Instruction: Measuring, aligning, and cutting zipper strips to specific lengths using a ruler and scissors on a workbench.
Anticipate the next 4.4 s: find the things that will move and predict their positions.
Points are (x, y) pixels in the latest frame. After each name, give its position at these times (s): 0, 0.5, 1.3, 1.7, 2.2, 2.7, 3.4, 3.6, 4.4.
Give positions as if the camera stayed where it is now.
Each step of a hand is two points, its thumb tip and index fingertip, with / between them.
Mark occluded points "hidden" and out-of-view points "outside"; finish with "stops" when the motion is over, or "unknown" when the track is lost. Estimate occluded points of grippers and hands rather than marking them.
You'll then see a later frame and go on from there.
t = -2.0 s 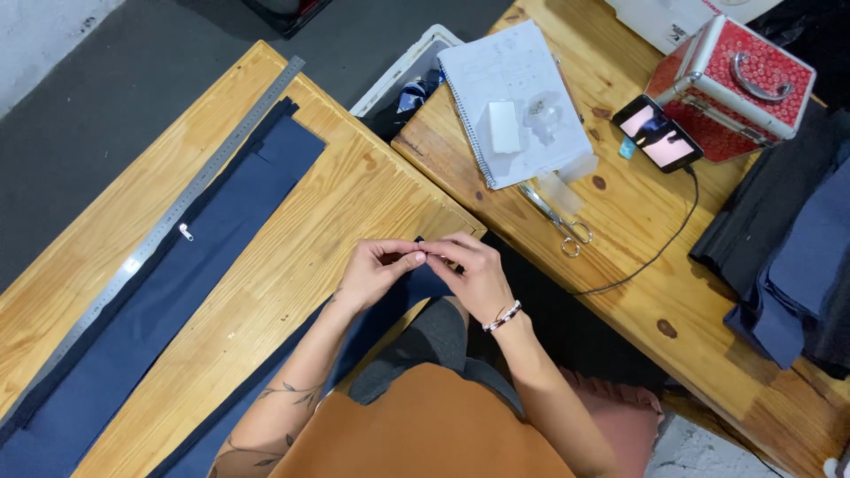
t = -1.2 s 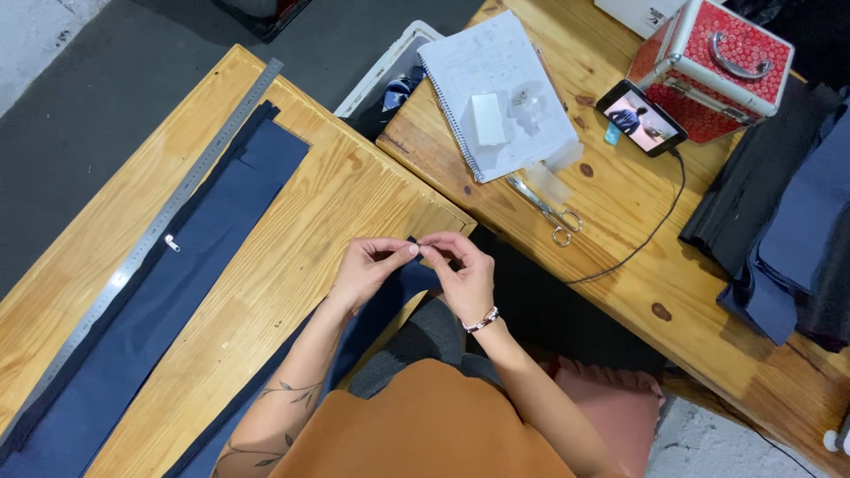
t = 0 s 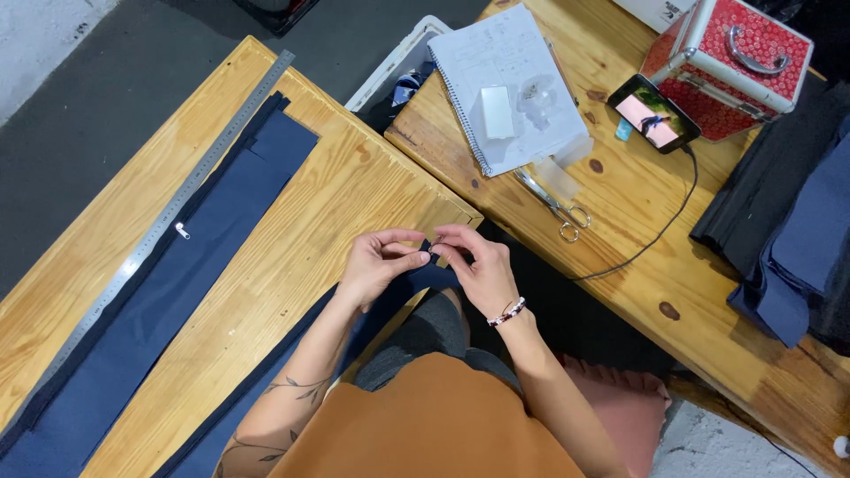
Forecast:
navy fabric strip with black zipper: (361, 335) (361, 331) (365, 331) (364, 332) (361, 332) (357, 336) (344, 339) (339, 340) (333, 341)
silver zipper slider: (431, 244) (430, 240) (427, 234) (429, 236) (422, 236) (423, 237) (409, 228) (409, 227) (413, 221)
left hand: (429, 259)/(422, 235) (432, 255)/(427, 233) (425, 230)/(421, 225) (425, 231)/(419, 225) (424, 237)/(419, 227) (424, 236)/(414, 223) (410, 227)/(399, 214) (410, 228)/(398, 215) (412, 221)/(398, 206)
right hand: (437, 246)/(434, 232) (437, 243)/(437, 231) (437, 234)/(434, 232) (437, 232)/(436, 231) (430, 226)/(426, 221) (429, 230)/(425, 223) (419, 246)/(422, 239) (412, 246)/(417, 246) (416, 234)/(419, 238)

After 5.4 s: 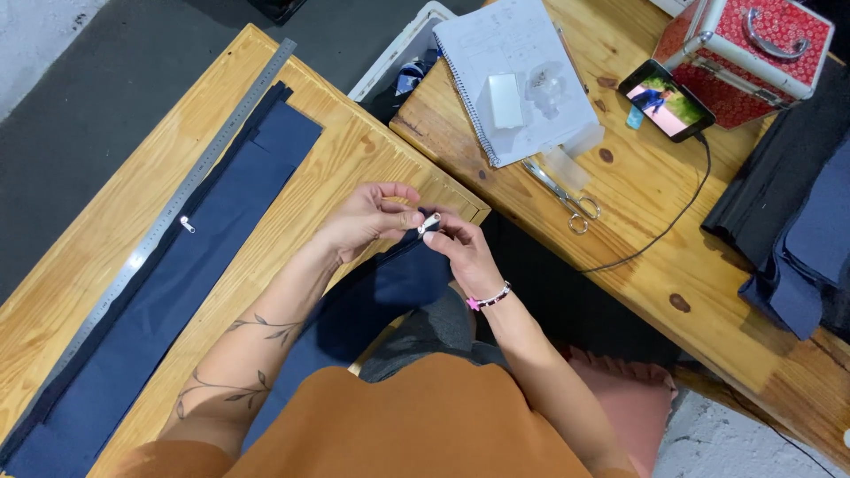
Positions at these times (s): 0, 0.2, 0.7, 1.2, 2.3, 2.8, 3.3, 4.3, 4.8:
navy fabric strip with black zipper: (329, 340) (326, 340) (318, 342) stops
left hand: (423, 221)/(418, 202) (427, 224)/(423, 201) (423, 229)/(421, 202) (428, 214)/(424, 197) (430, 218)/(435, 192) (432, 219)/(436, 193) (427, 224)/(431, 208) (431, 211)/(438, 204) (437, 218)/(442, 198)
right hand: (420, 237)/(421, 235) (418, 239)/(422, 235) (415, 241)/(423, 239) (423, 227)/(418, 225) (429, 235)/(423, 227) (433, 227)/(426, 219) (427, 231)/(426, 233) stops

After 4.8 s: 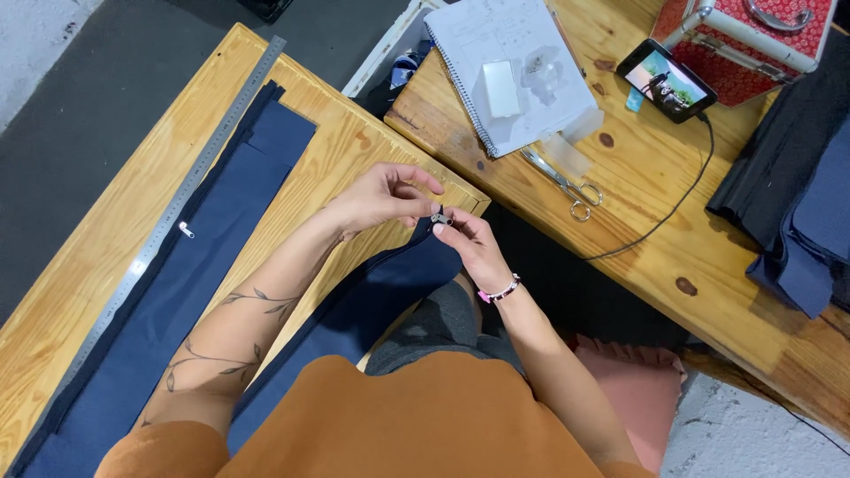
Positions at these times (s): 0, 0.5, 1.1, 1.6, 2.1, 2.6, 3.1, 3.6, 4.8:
navy fabric strip with black zipper: (319, 340) (318, 338) (320, 332) (331, 320) (344, 301) (343, 296) (343, 302) (338, 306) (322, 344)
silver zipper slider: (438, 218) (439, 225) (441, 217) (433, 188) (438, 173) (435, 174) (427, 187) (425, 187) (397, 228)
left hand: (436, 212)/(440, 192) (436, 223)/(443, 199) (440, 213)/(450, 186) (434, 181)/(444, 155) (442, 164)/(446, 148) (440, 168)/(436, 148) (444, 170)/(437, 151) (413, 225)/(438, 175) (351, 191)/(355, 182)
right hand: (432, 227)/(429, 229) (433, 231)/(430, 235) (438, 226)/(442, 215) (434, 194)/(434, 188) (438, 183)/(439, 178) (438, 184)/(438, 180) (430, 191)/(430, 187) (430, 193)/(429, 185) (418, 227)/(423, 211)

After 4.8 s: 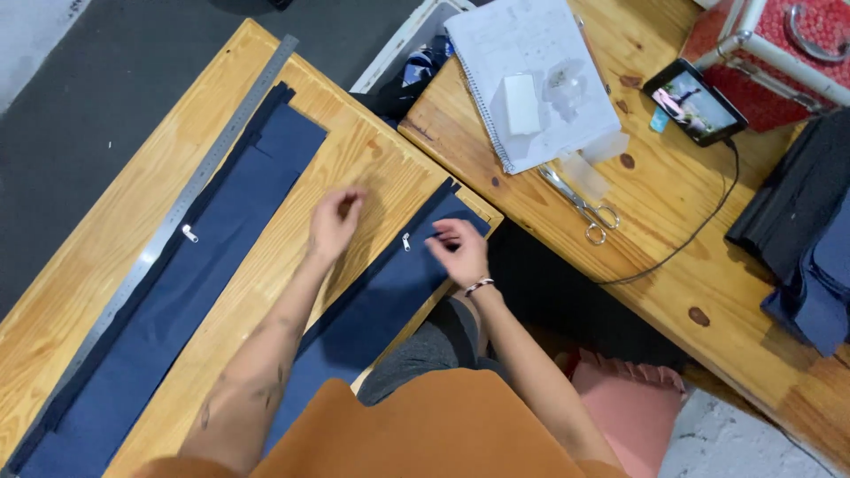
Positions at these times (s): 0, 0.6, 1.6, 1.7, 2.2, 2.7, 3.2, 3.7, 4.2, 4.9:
navy fabric strip with black zipper: (325, 358) (289, 409) (296, 406) (289, 414) (304, 393) (212, 309) (169, 316) (167, 305) (171, 295) (223, 388)
silver zipper slider: (406, 242) (406, 239) hidden hidden (320, 342) (203, 292) (174, 260) (174, 260) (174, 260) (255, 335)
left hand: (361, 202)/(366, 192) (414, 248)/(399, 255) (319, 346)/(320, 347) (310, 352)/(311, 353) (262, 443)/(233, 423) (99, 435)/(97, 422) (241, 292)/(189, 284) (241, 287)/(188, 279) (218, 303)/(155, 288) (298, 378)/(286, 367)
right hand: (428, 241)/(434, 225) (438, 204)/(464, 188) (454, 203)/(466, 193) (452, 204)/(464, 195) (446, 222)/(445, 186) (335, 130)/(333, 107) (336, 211)/(321, 171) (453, 205)/(450, 197) (582, 228)/(588, 211) (592, 233)/(595, 221)

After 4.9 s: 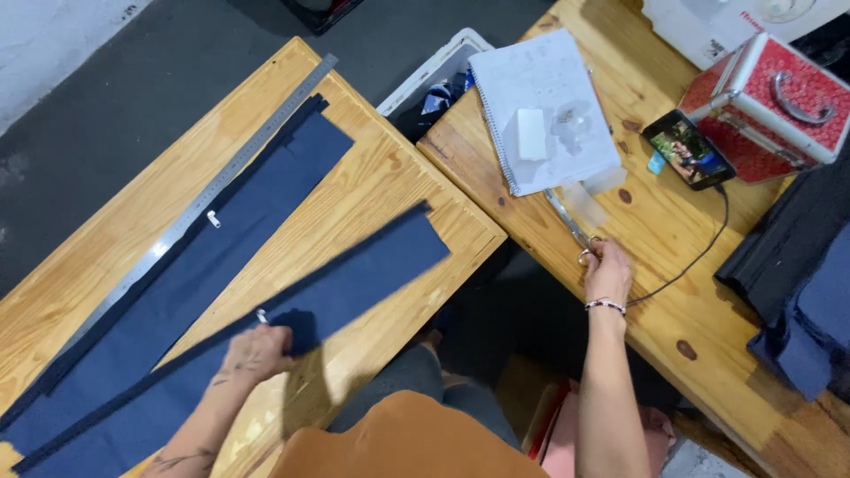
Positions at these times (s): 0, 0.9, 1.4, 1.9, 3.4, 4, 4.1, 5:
navy fabric strip with black zipper: (226, 361) (221, 383) (186, 432) (181, 450) (185, 450) (177, 448) (176, 446) (203, 403)
silver metal scissors: (579, 234) (530, 317) (469, 383) (457, 370) (451, 369) (447, 349) (447, 343) (499, 288)
silver zipper slider: (262, 316) (273, 330) (274, 359) (272, 364) (285, 361) hidden hidden hidden
left hand: (296, 362)/(287, 351) (431, 265)/(430, 262) (421, 320)/(425, 321) (422, 349)/(425, 345) (420, 338)/(422, 329) (416, 323)/(420, 310) (415, 317)/(420, 304) (424, 270)/(425, 257)
right hand: (589, 257)/(593, 246) (505, 334)/(527, 345) (447, 443)/(466, 409) (432, 427)/(462, 420) (425, 413)/(459, 415) (424, 389)/(462, 390) (426, 383)/(463, 384) (454, 323)/(471, 311)

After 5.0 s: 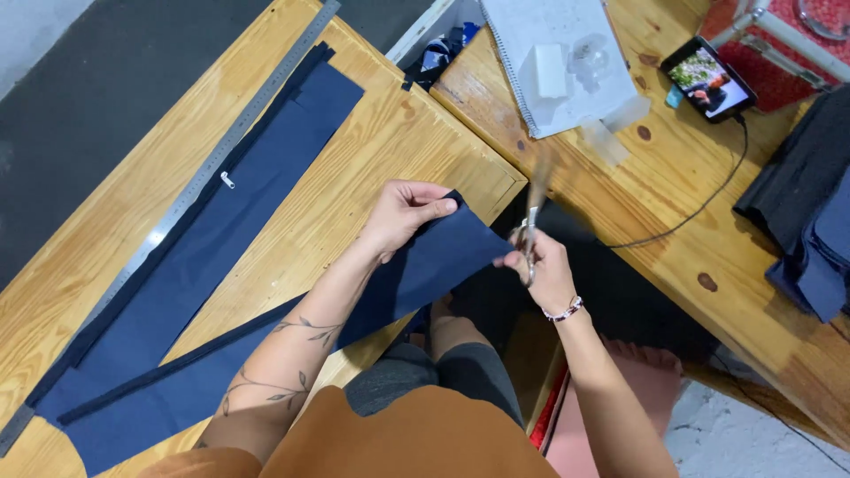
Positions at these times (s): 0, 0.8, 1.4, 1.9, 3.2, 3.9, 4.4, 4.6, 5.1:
navy fabric strip with black zipper: (252, 345) (287, 328) (301, 339) stops
navy fabric strip with black zipper: (205, 235) (205, 235) (205, 235) (194, 263) (199, 304) (202, 307) (205, 307) stops
silver metal scissors: (531, 223) (528, 164) (482, 196) (479, 210) (461, 281) (459, 274) (456, 278) (453, 273) (452, 272)
left hand: (458, 206)/(457, 195) (353, 305)/(334, 271) (293, 270)/(266, 254) (264, 165)/(239, 146) (417, 225)/(415, 233) (433, 234)/(437, 238) (431, 231)/(436, 228) (435, 240)/(439, 234) (436, 238)/(438, 226)
right hand: (490, 259)/(503, 249) (496, 185)/(513, 183) (462, 214)/(478, 219) (460, 236)/(475, 240) (449, 335)/(452, 310) (435, 322)/(461, 319) (432, 320)/(461, 327) (429, 316)/(459, 317) (427, 313)/(460, 315)

